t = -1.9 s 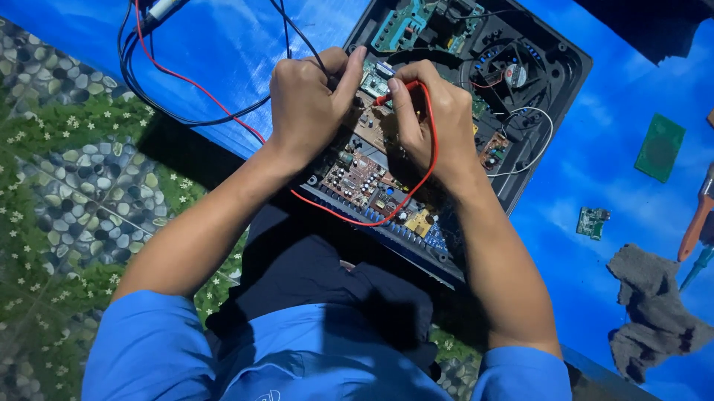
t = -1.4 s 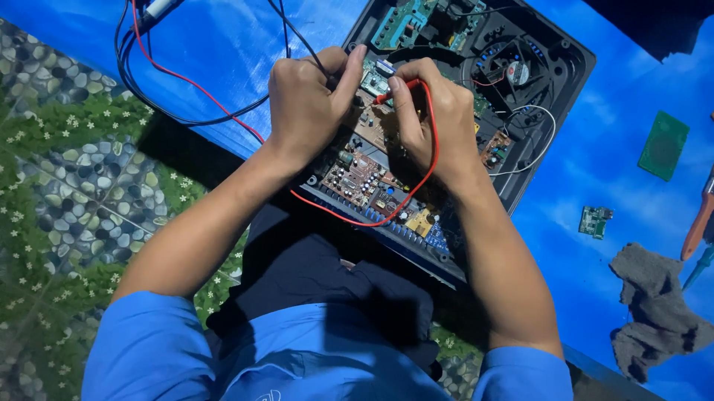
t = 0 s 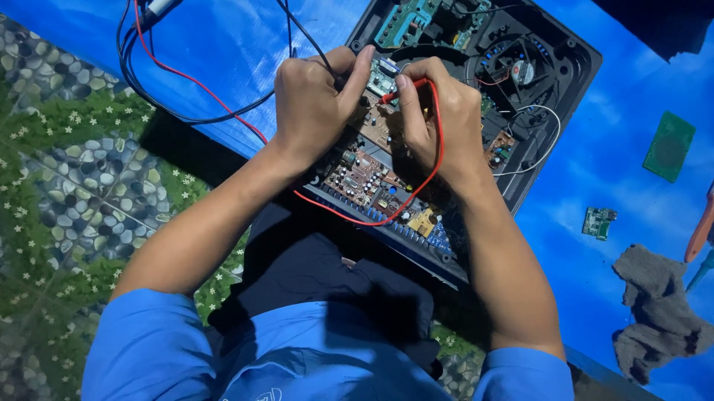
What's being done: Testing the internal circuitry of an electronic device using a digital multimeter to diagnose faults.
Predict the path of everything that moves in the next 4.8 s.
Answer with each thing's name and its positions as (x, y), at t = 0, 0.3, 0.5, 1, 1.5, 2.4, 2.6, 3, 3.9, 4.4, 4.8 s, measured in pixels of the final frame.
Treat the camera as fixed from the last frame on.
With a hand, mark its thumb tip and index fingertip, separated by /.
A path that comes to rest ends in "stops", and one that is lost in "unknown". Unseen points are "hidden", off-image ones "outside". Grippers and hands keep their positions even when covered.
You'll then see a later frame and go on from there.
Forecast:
red multimeter probe: (395, 95) (401, 93) (401, 93) (400, 94) (401, 93) (399, 93) (397, 93) (378, 113) (379, 114) (389, 107) (399, 100)
black multimeter probe: (339, 82) (342, 81) (343, 81) (346, 83) (346, 84) (342, 85) (333, 89) (310, 100) (324, 101) (323, 89) (345, 84)
left hand: (371, 56)/(355, 85) (374, 51)/(355, 86) (376, 52)/(357, 86) (380, 56)/(362, 87) (380, 56)/(357, 92) (375, 56)/(358, 87) (364, 58)/(343, 98) (340, 69)/(327, 106) (353, 72)/(340, 106) (355, 59)/(341, 95) (375, 53)/(358, 89)
right hand: (401, 78)/(404, 83) (409, 74)/(411, 79) (407, 75)/(410, 80) (408, 75)/(410, 78) (408, 75)/(410, 78) (406, 74)/(407, 78) (406, 75)/(407, 79) (385, 93)/(389, 101) (384, 93)/(389, 99) (399, 83)/(401, 91) (410, 74)/(413, 84)

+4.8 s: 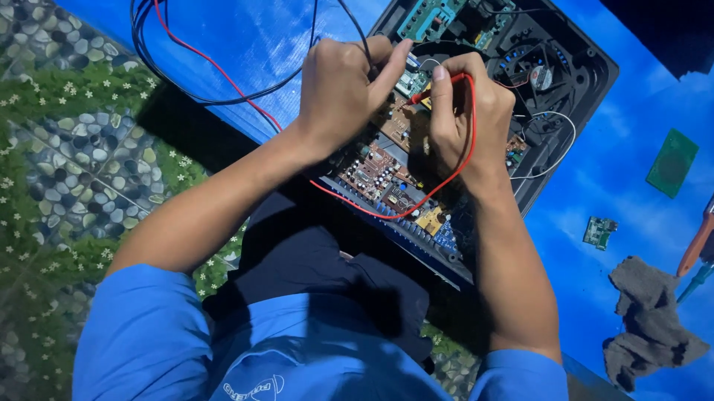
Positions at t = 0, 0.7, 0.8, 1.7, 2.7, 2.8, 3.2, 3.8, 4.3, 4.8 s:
red multimeter probe: (425, 95) (424, 96) (424, 95) (434, 90) (432, 95) (432, 94) (427, 104) (428, 113) stops
black multimeter probe: (373, 75) (372, 77) (373, 78) (379, 70) (381, 71) (380, 72) (367, 92) (372, 97) stops
left hand: (407, 45)/(385, 81) (408, 52)/(378, 91) (409, 53)/(380, 89) (416, 43)/(394, 73) (420, 46)/(397, 78) (418, 48)/(397, 79) (404, 69)/(386, 96) (407, 71)/(378, 105) stops
right hand: (440, 69)/(440, 81) (435, 72)/(437, 80) (435, 72)/(436, 81) (449, 66)/(446, 76) (445, 69)/(443, 82) (447, 68)/(445, 81) (439, 77)/(439, 89) (444, 98)/(442, 102) stops

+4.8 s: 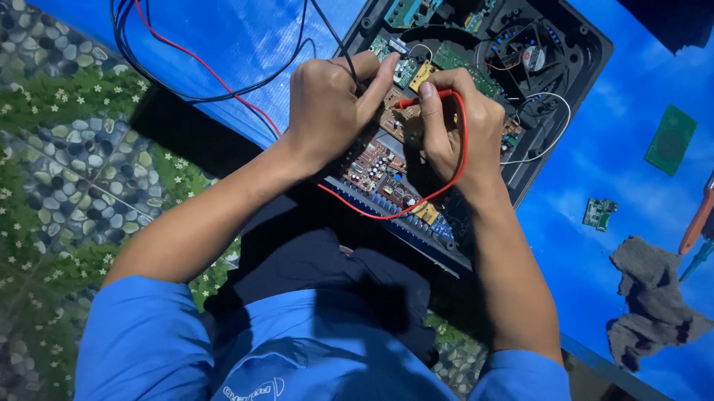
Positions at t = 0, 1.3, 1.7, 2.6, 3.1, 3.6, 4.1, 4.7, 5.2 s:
left hand: (395, 61)/(369, 96) (398, 66)/(374, 96) (399, 67)/(375, 97) (399, 67)/(369, 102) (400, 65)/(371, 100) (401, 67)/(375, 101) (401, 69)/(385, 96) stops

